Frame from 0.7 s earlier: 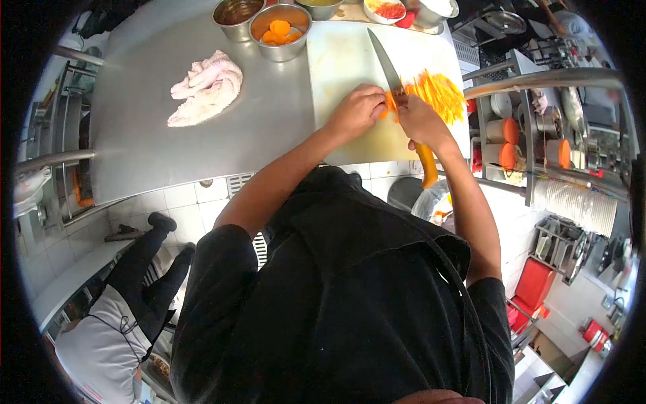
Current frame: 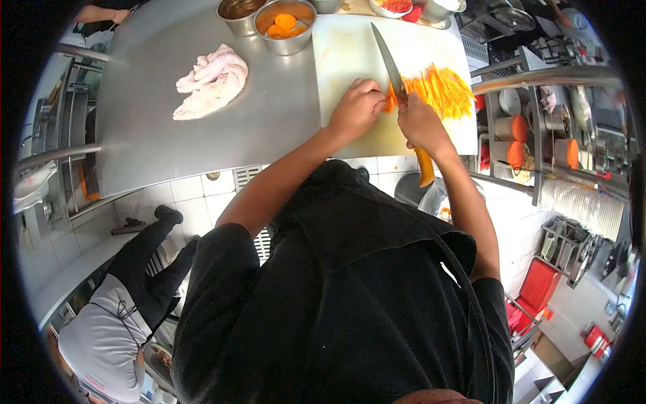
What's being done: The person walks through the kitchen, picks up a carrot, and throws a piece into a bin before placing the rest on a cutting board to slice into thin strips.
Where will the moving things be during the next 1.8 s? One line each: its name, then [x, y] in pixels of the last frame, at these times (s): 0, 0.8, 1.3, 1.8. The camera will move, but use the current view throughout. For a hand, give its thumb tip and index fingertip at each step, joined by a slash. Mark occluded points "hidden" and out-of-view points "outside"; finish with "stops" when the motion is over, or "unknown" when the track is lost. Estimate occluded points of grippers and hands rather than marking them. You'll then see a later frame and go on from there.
chef's knife with yellow handle: [402, 97] [393, 97] [393, 102] [389, 99]
left hand: [382, 104]/[384, 98] [378, 103]/[378, 101] [374, 103]/[375, 103] [370, 104]/[372, 103]
right hand: [401, 107]/[405, 111] [395, 105]/[400, 110] [393, 106]/[396, 113] [388, 106]/[393, 111]

